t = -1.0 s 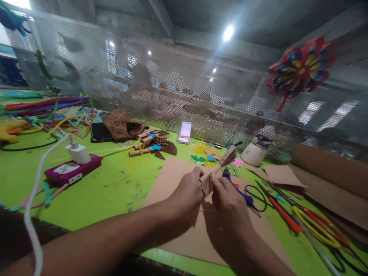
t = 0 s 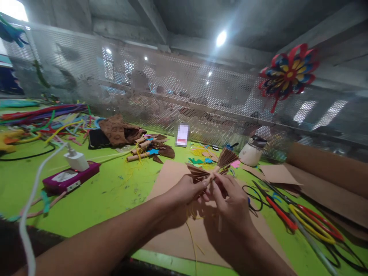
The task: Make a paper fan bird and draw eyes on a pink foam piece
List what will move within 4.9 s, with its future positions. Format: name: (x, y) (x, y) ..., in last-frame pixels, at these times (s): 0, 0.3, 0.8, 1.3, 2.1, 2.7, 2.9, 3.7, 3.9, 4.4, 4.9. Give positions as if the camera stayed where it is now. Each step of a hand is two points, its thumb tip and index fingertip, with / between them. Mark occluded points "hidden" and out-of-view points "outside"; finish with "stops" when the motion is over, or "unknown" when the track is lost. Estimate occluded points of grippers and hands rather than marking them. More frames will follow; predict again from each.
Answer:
brown paper fan bird: (212, 176) (211, 177) (207, 170) (211, 166) (218, 175) (217, 176) (218, 175) (215, 174) (215, 173) (209, 171) (203, 167)
left hand: (214, 182)/(213, 189) (212, 182)/(211, 190) (212, 175)/(209, 187) (214, 176)/(209, 182) (218, 183)/(216, 193) (219, 184)/(220, 189) (218, 182)/(220, 190) (214, 178)/(213, 192) (213, 174)/(212, 189) (211, 170)/(210, 184) (205, 169)/(204, 179)
right hand: (217, 185)/(212, 176) (222, 181)/(217, 176) (218, 180)/(215, 188) (226, 172)/(222, 175) (229, 173)/(226, 175) (229, 174)/(225, 175) (228, 173)/(226, 174) (227, 174)/(224, 179) (223, 176)/(222, 180) (224, 175)/(224, 183) (221, 189)/(225, 196)

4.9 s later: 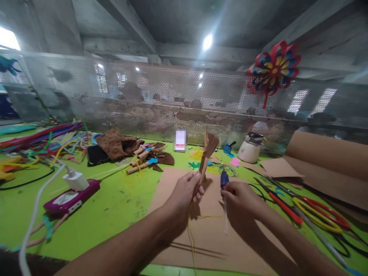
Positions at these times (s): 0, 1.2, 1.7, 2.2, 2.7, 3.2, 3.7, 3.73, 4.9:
brown paper fan bird: (202, 172) (212, 177) (213, 176) (212, 177) (212, 179) (216, 179) (204, 174) (204, 174) (205, 170)
left hand: (203, 173)/(204, 183) (209, 186)/(210, 188) (209, 186)/(207, 190) (209, 186)/(205, 192) (210, 188)/(207, 193) (212, 184)/(210, 194) (203, 175)/(205, 186) stops
right hand: (223, 191)/(228, 198) (217, 182)/(218, 183) (217, 185)/(217, 182) (217, 186)/(217, 184) (219, 187)/(216, 186) (217, 183)/(216, 182) (224, 175)/(223, 181) (224, 175)/(224, 181) (234, 175)/(233, 178)

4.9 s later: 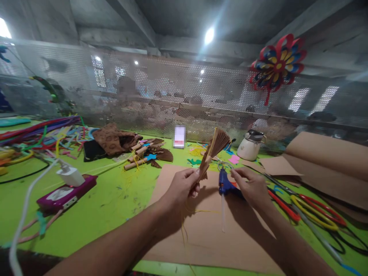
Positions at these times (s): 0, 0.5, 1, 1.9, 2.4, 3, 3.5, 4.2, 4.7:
brown paper fan bird: (204, 167) (198, 162) (208, 170) (212, 178) (209, 177) (207, 176) (203, 173) (207, 173) (210, 173)
left hand: (204, 170)/(205, 181) (197, 167)/(197, 177) (204, 175)/(204, 183) (211, 186)/(207, 190) (210, 184)/(205, 189) (206, 181)/(203, 189) (205, 178)/(201, 185) (206, 180)/(210, 183) (207, 183)/(210, 186)
right hand: (233, 172)/(231, 176) (231, 187)/(228, 187) (227, 183)/(224, 178) (219, 189)/(215, 185) (216, 186)/(214, 183) (212, 185)/(208, 184) (210, 191)/(205, 178) (213, 195)/(211, 177) (214, 198)/(213, 179)

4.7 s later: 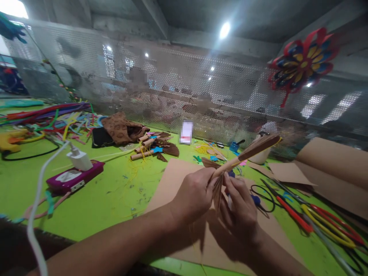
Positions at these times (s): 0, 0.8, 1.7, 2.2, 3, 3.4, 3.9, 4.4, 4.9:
brown paper fan bird: (221, 171) (211, 159) (201, 155) (206, 162) stops
blue hot glue gun: (244, 194) (232, 186) (249, 188) (238, 189) stops
left hand: (218, 180)/(221, 184) (207, 167)/(207, 178) (199, 162)/(199, 166) (206, 170)/(205, 175) (205, 170)/(204, 178) stops
right hand: (223, 197)/(227, 177) (236, 179)/(231, 178) (245, 195)/(238, 193) (234, 195)/(229, 193) (236, 198)/(232, 195) (236, 199)/(233, 200) stops

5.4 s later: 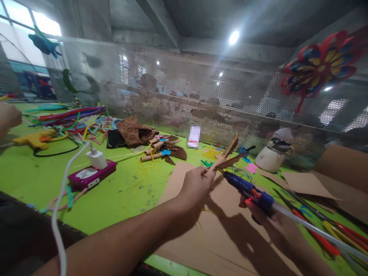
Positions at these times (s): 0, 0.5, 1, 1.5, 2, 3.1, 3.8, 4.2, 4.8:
brown paper fan bird: (215, 166) (217, 161) (224, 169) (223, 171) (228, 174) (232, 173) (232, 172) (226, 170) (218, 160)
blue hot glue gun: (251, 194) (244, 187) (250, 194) stops
left hand: (215, 172)/(212, 182) (217, 168)/(216, 175) (221, 177)/(220, 178) (223, 179)/(222, 180) (225, 180)/(228, 183) (229, 183)/(231, 187) (229, 183)/(233, 185) (223, 176)/(224, 178) (216, 168)/(216, 169)
right hand: (248, 203)/(245, 205) (248, 194)/(246, 187) (240, 193)/(242, 177) (232, 192)/(229, 179) (235, 195)/(236, 177) (233, 205)/(242, 183) (232, 206)/(241, 182) (234, 202)/(239, 177) (253, 185)/(250, 176)

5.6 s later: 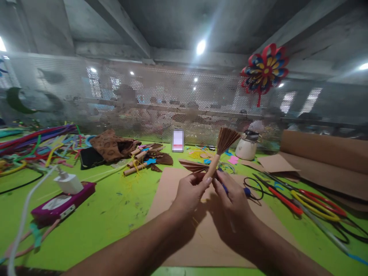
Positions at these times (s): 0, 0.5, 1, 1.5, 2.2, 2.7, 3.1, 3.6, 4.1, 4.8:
left hand: (213, 179)/(212, 178) (217, 183)/(216, 179) (220, 182)/(218, 180) (223, 183)/(219, 179) (219, 184)/(216, 182) (219, 180)/(215, 180) (219, 173)/(214, 174) (218, 179)/(211, 180) (216, 179)/(212, 181) (214, 179)/(211, 180)
right hand: (216, 182)/(209, 177) (214, 188)/(207, 183) (209, 190)/(207, 176) (207, 201)/(213, 175) (205, 207)/(211, 179) (207, 190)/(206, 174) (202, 177)/(202, 169) (201, 184)/(200, 173) (202, 186)/(206, 171) (205, 182)/(203, 172)

